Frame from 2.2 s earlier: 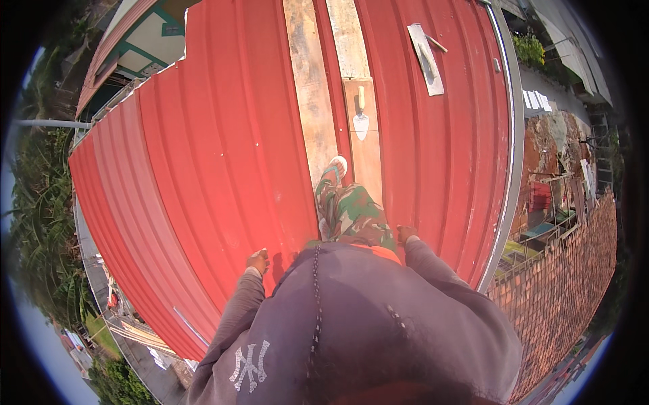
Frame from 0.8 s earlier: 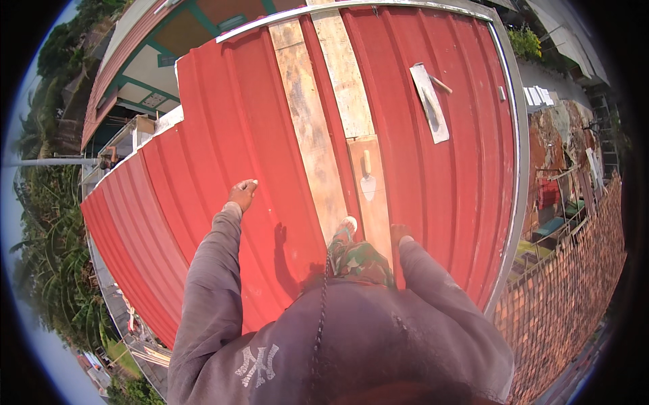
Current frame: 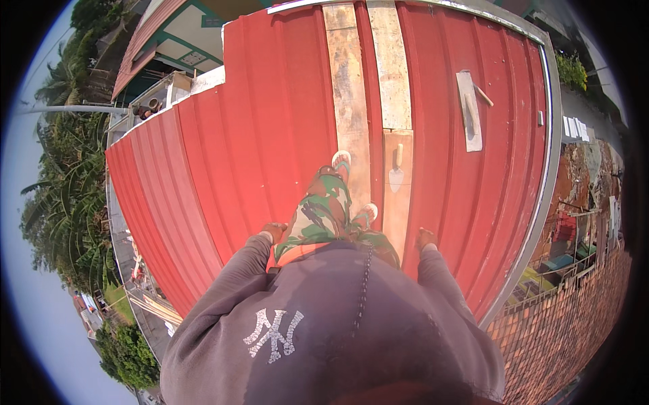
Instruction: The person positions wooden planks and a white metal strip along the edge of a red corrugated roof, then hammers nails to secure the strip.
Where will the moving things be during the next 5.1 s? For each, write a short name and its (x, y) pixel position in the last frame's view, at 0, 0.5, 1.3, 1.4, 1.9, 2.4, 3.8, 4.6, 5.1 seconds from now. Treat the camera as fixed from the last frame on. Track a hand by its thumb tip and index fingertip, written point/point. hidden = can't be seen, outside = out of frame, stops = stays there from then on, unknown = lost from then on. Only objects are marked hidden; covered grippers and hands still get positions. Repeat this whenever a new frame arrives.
left hand: (287, 223)/(283, 224) (302, 161)/(298, 163) (346, 62)/(336, 53) (350, 52)/(341, 43) (362, 43)/(352, 30) (362, 42)/(351, 30) (359, 47)/(349, 33) (360, 50)/(350, 35) (359, 54)/(352, 37)
right hand: (418, 230)/(420, 229) (422, 222)/(423, 222) (416, 163)/(406, 169) (415, 163)/(408, 167) (408, 177)/(407, 177) (408, 168)/(405, 176) (406, 149)/(413, 162) (416, 103)/(427, 107) (418, 105)/(429, 108)

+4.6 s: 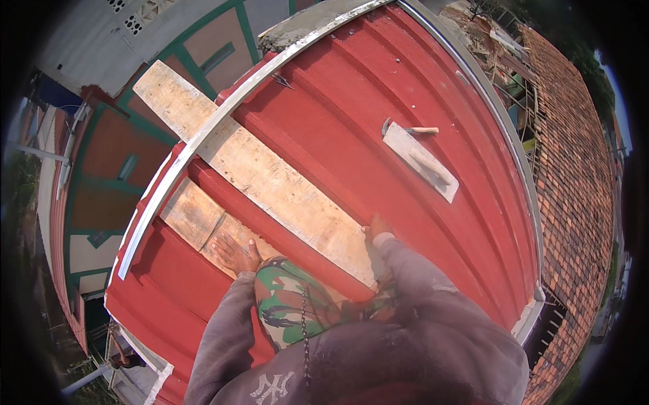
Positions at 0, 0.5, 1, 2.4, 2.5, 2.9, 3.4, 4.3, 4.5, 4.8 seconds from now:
left hand: (250, 240)/(222, 233) (254, 245)/(225, 232) (253, 244)/(226, 232) (297, 217)/(278, 216) (295, 217)/(279, 216) (293, 218)/(279, 216) (248, 210)/(240, 205) (190, 165)/(176, 160) (188, 165)/(173, 162) (189, 167)/(170, 160)
right hand: (363, 230)/(374, 219) (365, 228)/(376, 217) (360, 234)/(372, 215) (350, 244)/(371, 229) (349, 243)/(371, 228) (351, 243)/(372, 228) (350, 224)/(367, 210) (354, 213)/(361, 208) stops

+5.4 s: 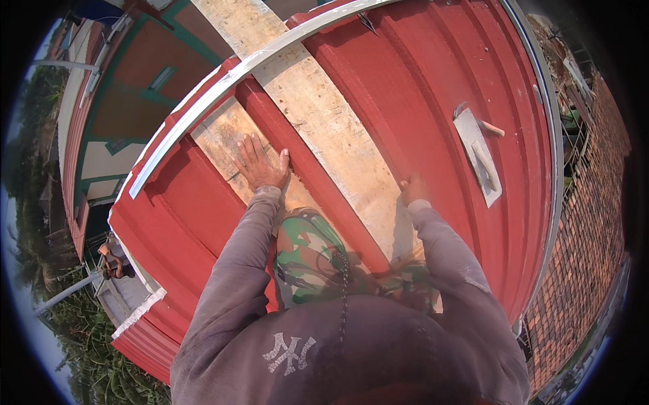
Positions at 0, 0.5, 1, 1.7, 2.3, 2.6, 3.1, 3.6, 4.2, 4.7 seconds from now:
pale speckled wooden plank: (316, 109) (327, 113) (332, 116) (334, 114) (318, 121) stops
right hand: (403, 183)/(412, 180) (407, 184)/(417, 180) (408, 181)/(417, 176) (408, 182)/(418, 176) (406, 211)/(424, 201) (407, 214)/(429, 214) (405, 211)/(428, 215) (408, 219)/(431, 220) (403, 231)/(416, 246) (392, 238)/(424, 235)

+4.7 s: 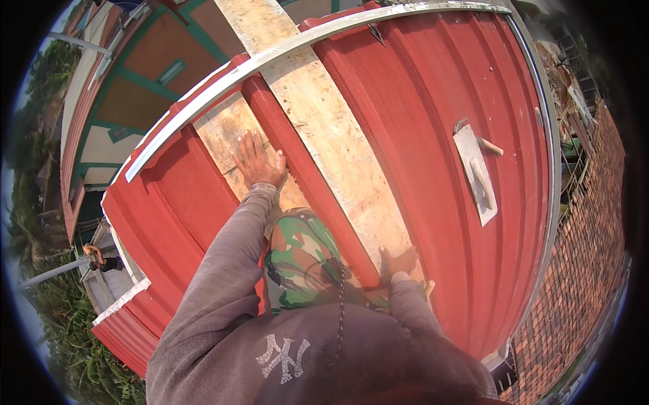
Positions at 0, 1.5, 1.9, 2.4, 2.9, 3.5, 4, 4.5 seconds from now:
pale speckled wooden plank: (322, 122) (327, 138) (324, 132) (323, 124) (334, 124) (346, 131) (356, 137) (361, 154)
right hand: (384, 250)/(417, 250) (406, 243)/(409, 252) (413, 243)/(410, 247) (411, 241)/(411, 253) (424, 247)/(425, 256) (442, 254)/(445, 265) (460, 256)/(461, 269) (457, 273)/(458, 282)

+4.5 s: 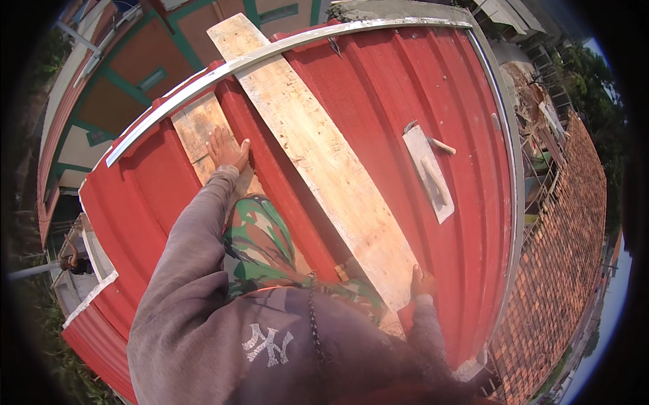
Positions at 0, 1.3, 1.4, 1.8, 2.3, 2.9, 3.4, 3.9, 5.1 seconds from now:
pale speckled wooden plank: (316, 152) (333, 202) (355, 216) (350, 178) (308, 98) (281, 123) (267, 115) (291, 113) (300, 111)
pointed trowel with wooden handle: hidden hidden hidden hidden hidden (397, 287) (397, 287) (397, 287) (382, 286)
left hand: (245, 142)/(224, 126) (360, 245)/(370, 250) (378, 261)/(386, 266) (331, 179)/(347, 177) (183, 133)/(195, 118) (201, 175)/(207, 164) (215, 152)/(230, 157) (256, 143)/(223, 119) (243, 134)/(215, 113)
right hand: (414, 266)/(417, 276) (457, 340)/(451, 355) (470, 362)/(462, 374) (491, 307)/(487, 306) (398, 244)/(410, 242) (366, 247)/(384, 243) (360, 246)/(386, 247) (362, 244)/(385, 242) (385, 275)/(379, 284)

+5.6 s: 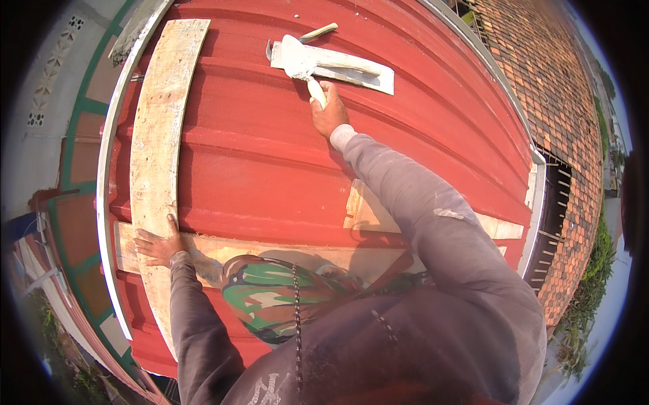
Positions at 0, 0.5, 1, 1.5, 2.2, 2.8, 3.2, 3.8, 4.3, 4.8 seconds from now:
tan notched wooden plank: (377, 211) (377, 211) (416, 211) (416, 212) (419, 213) (393, 215) (405, 221) (341, 214) (295, 200) (302, 193)
pointed trowel with wooden handle: (304, 71) (282, 59) hidden hidden hidden (264, 66) stops
right hand: (313, 102)/(324, 86) (298, 70)/(305, 52) (405, 219)/(411, 220) (413, 216)/(418, 219) (387, 198)/(402, 202) (364, 228)/(352, 217) (373, 219)/(361, 212) (280, 210)/(268, 197) (241, 205)/(227, 175) (350, 232)/(350, 183)

